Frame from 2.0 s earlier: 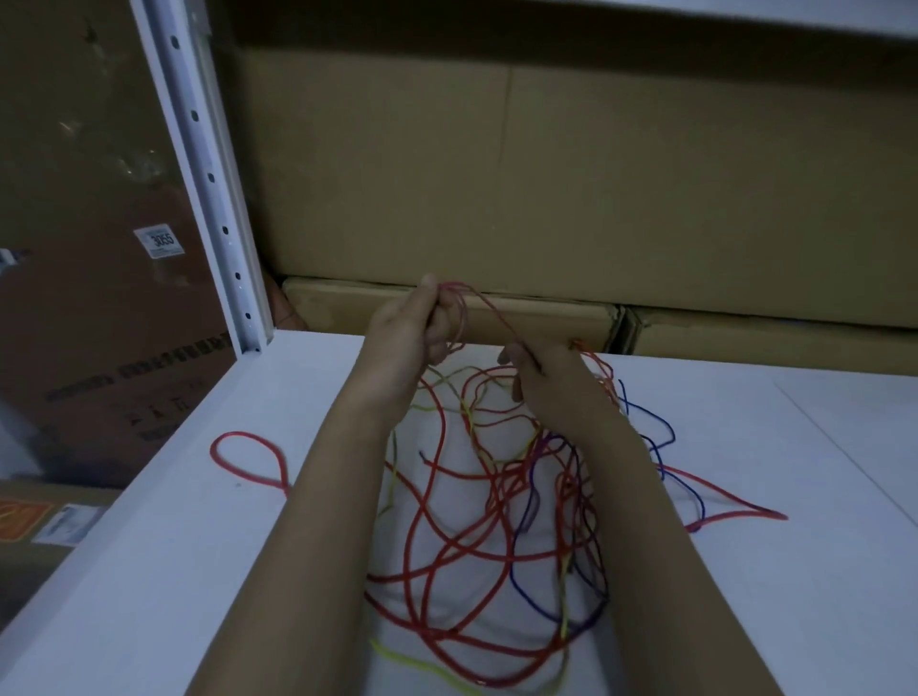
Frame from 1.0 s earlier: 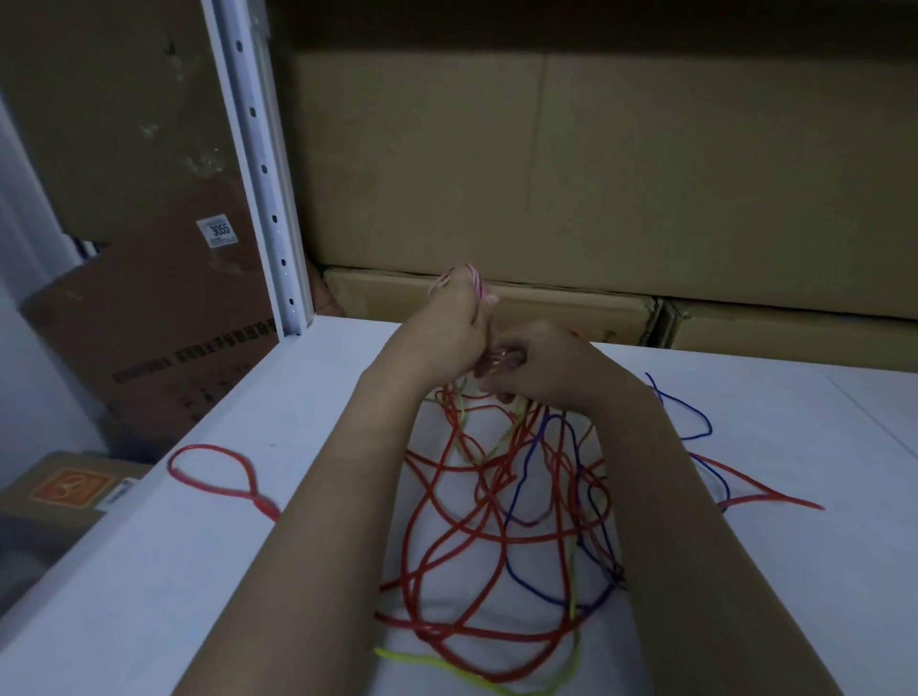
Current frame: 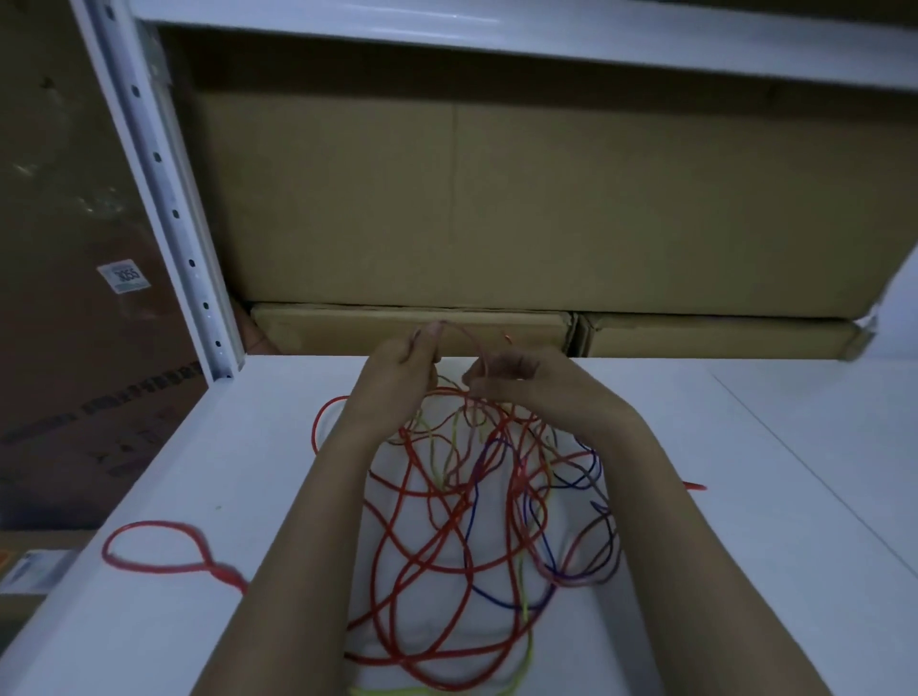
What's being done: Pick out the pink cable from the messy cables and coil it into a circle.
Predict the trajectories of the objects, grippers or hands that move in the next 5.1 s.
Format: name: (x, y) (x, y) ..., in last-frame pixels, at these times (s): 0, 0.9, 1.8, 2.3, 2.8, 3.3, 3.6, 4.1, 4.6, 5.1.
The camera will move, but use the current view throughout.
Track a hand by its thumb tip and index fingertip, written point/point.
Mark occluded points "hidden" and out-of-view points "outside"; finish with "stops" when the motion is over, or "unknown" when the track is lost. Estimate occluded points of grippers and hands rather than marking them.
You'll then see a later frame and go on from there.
pink cable: (442, 337) (481, 183) (285, 188) (258, 199) (323, 470) (375, 534) (343, 362) (414, 364) (400, 353) (417, 335)
left hand: (436, 317)/(435, 366) (485, 58)/(511, 175) (348, 212)/(344, 225) (290, 166)/(323, 195) (388, 463)/(351, 480) (397, 554)/(352, 667) (309, 302)/(332, 408) (399, 258)/(390, 369) (424, 366)/(422, 382) (446, 312)/(434, 374)
right hand: (472, 384)/(464, 385) (527, 126)/(508, 132) (342, 422)/(327, 475) (359, 502)/(378, 478) (500, 596)/(464, 574) (420, 479)/(399, 484) (424, 404)/(410, 446) (526, 287)/(508, 317) (441, 474)/(422, 472) (489, 420)/(490, 418)

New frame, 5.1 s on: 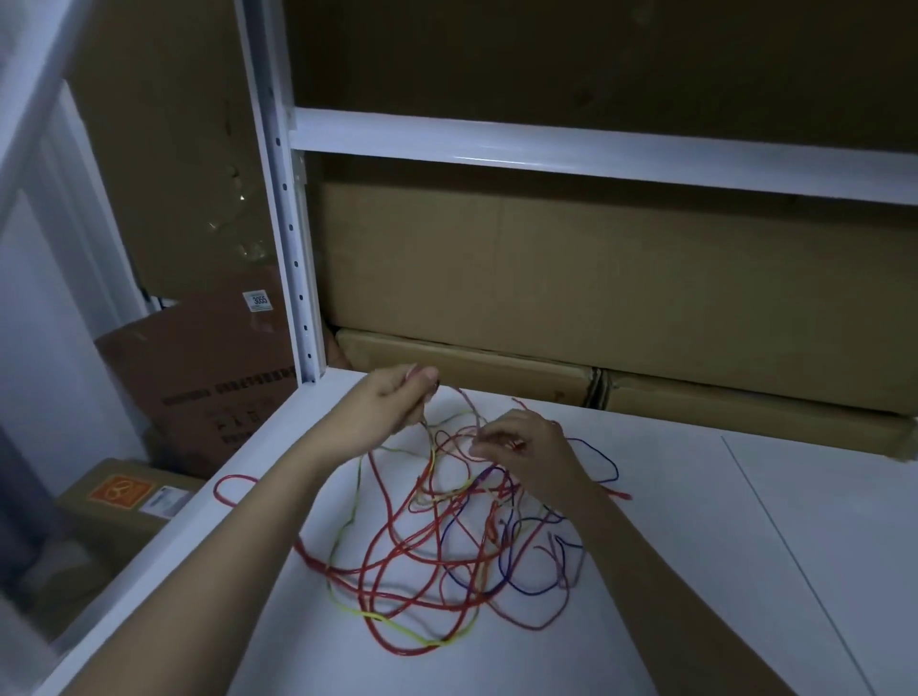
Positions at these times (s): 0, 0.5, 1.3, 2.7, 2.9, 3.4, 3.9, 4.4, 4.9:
pink cable: (422, 379) (420, 345) (413, 289) (390, 339) (367, 334) (376, 361) (397, 390) (378, 360) (377, 361)
left hand: (436, 368)/(419, 408) (424, 325)/(423, 367) (412, 277)/(426, 312) (372, 300)/(382, 342) (366, 318)/(374, 329) (396, 367)/(390, 385) (385, 368)/(387, 405) (373, 342)/(388, 353) (400, 372)/(395, 388)
right hand: (470, 447)/(474, 446) (516, 465)/(515, 463) (537, 295)/(532, 302) (447, 327)/(442, 340) (406, 375)/(389, 374) (402, 416)/(399, 429) (425, 376)/(416, 382) (394, 418)/(384, 426) (395, 441)/(392, 445)

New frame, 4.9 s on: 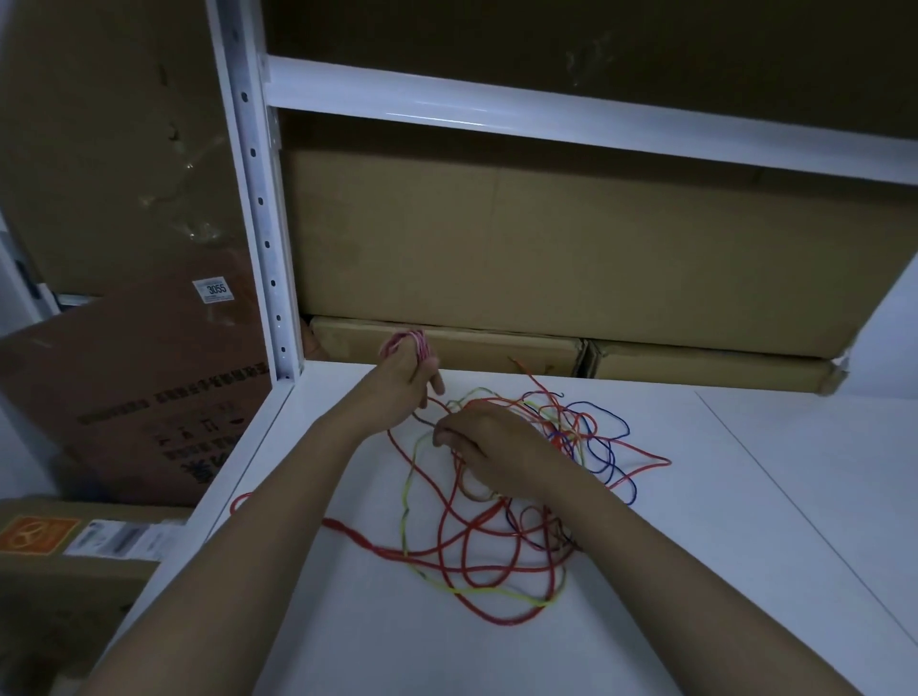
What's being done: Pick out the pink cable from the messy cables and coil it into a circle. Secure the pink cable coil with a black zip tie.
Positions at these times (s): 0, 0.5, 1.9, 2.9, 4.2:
pink cable: (407, 346) (521, 401) outside outside outside
left hand: (431, 355)/(429, 373) (522, 365)/(519, 419) outside outside outside
right hand: (442, 429)/(431, 434) (534, 382)/(528, 384) outside outside outside

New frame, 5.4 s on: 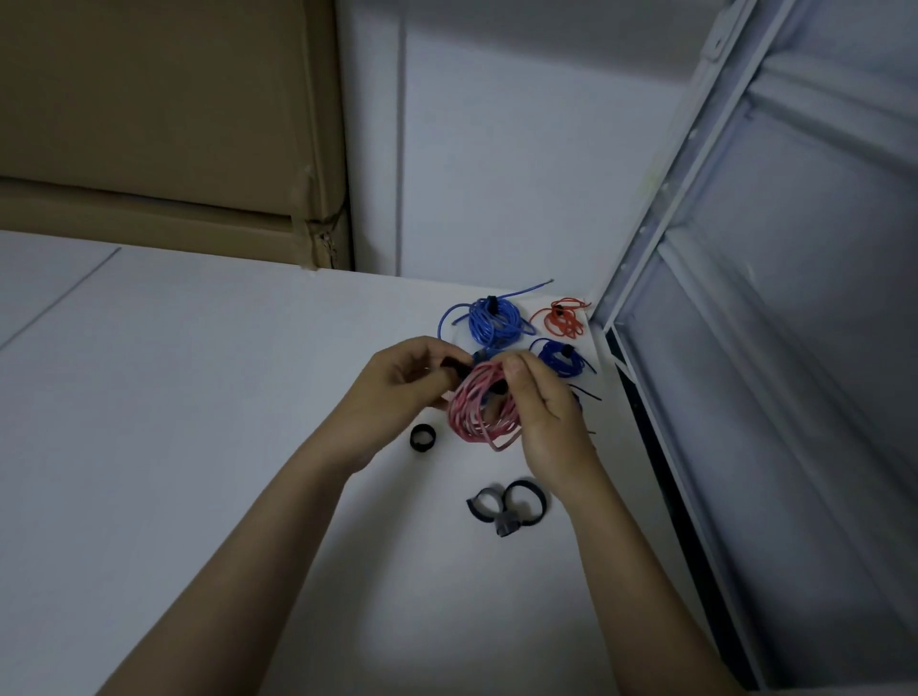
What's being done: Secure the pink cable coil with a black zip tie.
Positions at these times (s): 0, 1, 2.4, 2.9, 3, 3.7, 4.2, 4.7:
pink cable: (483, 403) (510, 452) (504, 470) (488, 445) (493, 450) (492, 435) (502, 409) (500, 415)
black cable tie: (458, 370) (471, 378) (497, 382) (485, 371) (484, 379) (483, 375) (501, 364) (498, 386)
left hand: (455, 379)/(472, 369) (458, 359)/(460, 368) (477, 385)/(499, 361) (464, 369)/(484, 346) (469, 376)/(488, 353) (474, 376)/(476, 305) (490, 358)/(491, 259) (501, 395)/(510, 376)
right hand: (508, 358)/(481, 371) (515, 380)/(496, 410) (528, 381)/(503, 350) (512, 369)/(488, 367) (517, 372)/(488, 369) (484, 357)/(486, 346) (509, 360)/(494, 338) (488, 402)/(514, 360)

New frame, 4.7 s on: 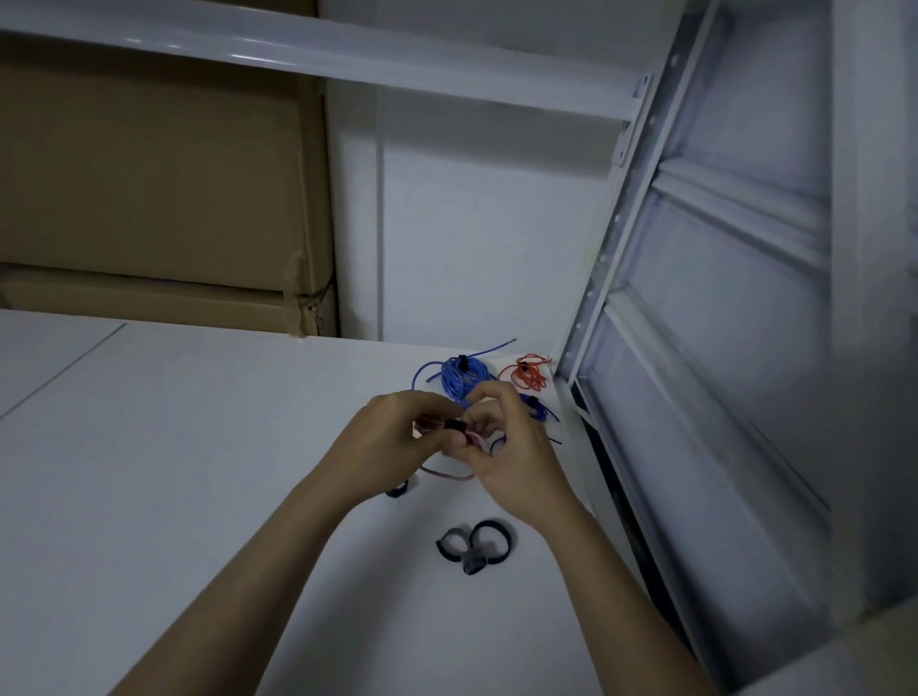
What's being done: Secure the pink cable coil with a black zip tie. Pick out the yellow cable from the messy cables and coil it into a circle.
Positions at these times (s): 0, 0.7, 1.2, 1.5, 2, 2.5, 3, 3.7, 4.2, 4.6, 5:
pink cable: (448, 443) (453, 480) (449, 482) (449, 482) hidden hidden hidden hidden hidden hidden hidden
black cable tie: (455, 426) (458, 461) (459, 462) hidden hidden hidden hidden hidden hidden hidden hidden
left hand: (459, 435)/(467, 418) (442, 466)/(435, 450) (406, 451)/(397, 433) (132, 432)/(115, 402) outside outside outside outside outside outside outside
right hand: (448, 443)/(466, 402) (472, 445)/(477, 441) (460, 443)/(466, 431) (291, 399)/(291, 370) outside outside outside outside outside outside outside

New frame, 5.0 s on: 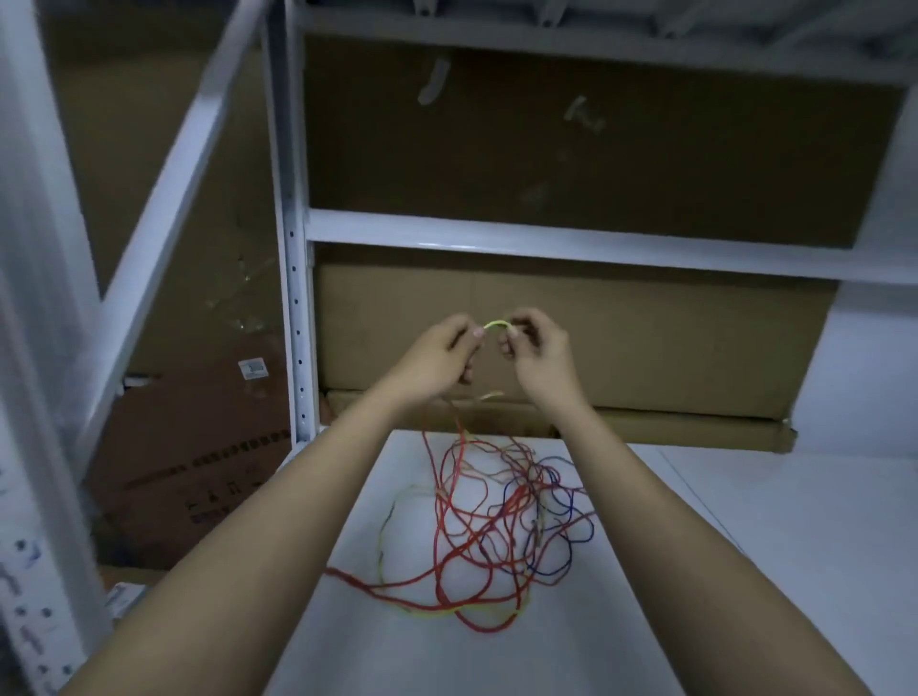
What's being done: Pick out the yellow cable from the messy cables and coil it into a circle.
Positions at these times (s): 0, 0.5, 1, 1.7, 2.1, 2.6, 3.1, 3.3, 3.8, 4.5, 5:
yellow cable: (495, 327) (453, 162) (412, 382) (415, 419) (395, 393) (382, 397) (403, 419) (423, 422) (404, 391) (381, 408) (411, 426)
left hand: (479, 332)/(478, 354) (383, 157)/(405, 160) (403, 309)/(424, 319) (409, 399)/(431, 428) (381, 379)/(405, 387) (385, 392)/(393, 384) (383, 400)/(384, 417) (400, 402)/(397, 429) (390, 376)/(392, 397) (370, 381)/(391, 383) (399, 402)/(400, 423)
right hand: (511, 336)/(501, 330) (499, 226)/(474, 246) (422, 423)/(434, 432) (426, 400)/(441, 414) (421, 406)/(410, 400) (389, 441)/(389, 453) (435, 416)/(429, 425) (437, 395)/(437, 403) (431, 403)/(427, 401) (393, 443)/(383, 445) (428, 426)/(428, 434)

